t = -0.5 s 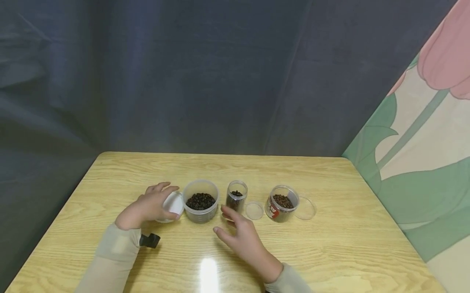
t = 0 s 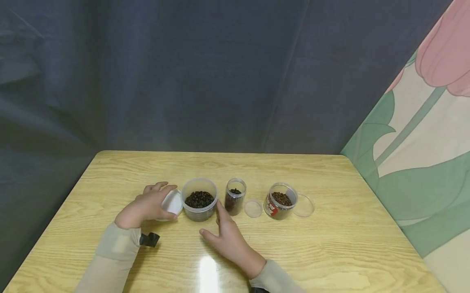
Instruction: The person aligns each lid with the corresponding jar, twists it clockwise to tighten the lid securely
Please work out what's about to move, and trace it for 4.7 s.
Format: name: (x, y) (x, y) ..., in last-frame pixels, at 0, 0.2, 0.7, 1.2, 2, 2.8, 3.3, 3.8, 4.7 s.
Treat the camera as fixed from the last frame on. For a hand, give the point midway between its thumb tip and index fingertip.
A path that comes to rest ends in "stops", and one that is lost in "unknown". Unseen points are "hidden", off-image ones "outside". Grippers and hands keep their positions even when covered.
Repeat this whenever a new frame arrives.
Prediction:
white round lid: (167, 205) (167, 205) (167, 204) (167, 205) (165, 203) (160, 192) (164, 182) (171, 175) (179, 183)
left hand: (182, 203) (182, 204) (182, 204) (181, 204) (179, 202) (173, 186) (171, 175) (176, 168) (180, 180)
right hand: (215, 213) (214, 210) (211, 203) (211, 202) (210, 204) (210, 206) stops

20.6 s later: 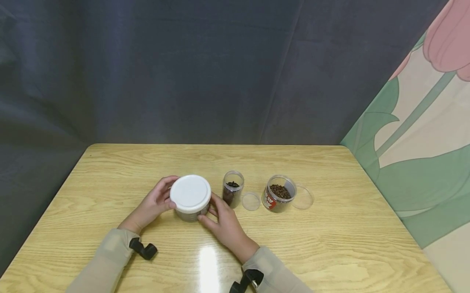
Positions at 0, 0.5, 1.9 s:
white round lid: (190, 192) (190, 192) (178, 180)
wide clear jar of dark beans: (192, 203) (192, 203) (181, 192)
left hand: (184, 188) (185, 188) (170, 176)
right hand: (207, 203) (207, 203) (197, 193)

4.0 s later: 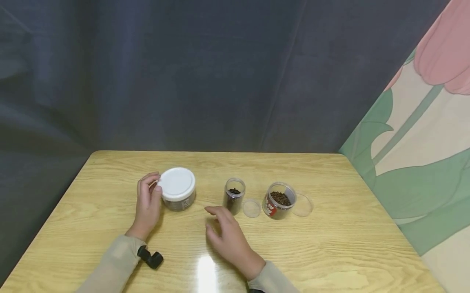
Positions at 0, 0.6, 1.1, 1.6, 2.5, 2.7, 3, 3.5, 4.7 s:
small clear lid: (252, 208) (252, 208) hidden hidden hidden hidden hidden (244, 199) (250, 182)
left hand: (164, 182) (192, 196) (223, 194) (233, 191) (230, 193) (228, 193) (225, 193) stops
right hand: (211, 217) (238, 218) (251, 206) (249, 202) (249, 204) (246, 204) (246, 204) (244, 197) (252, 176)

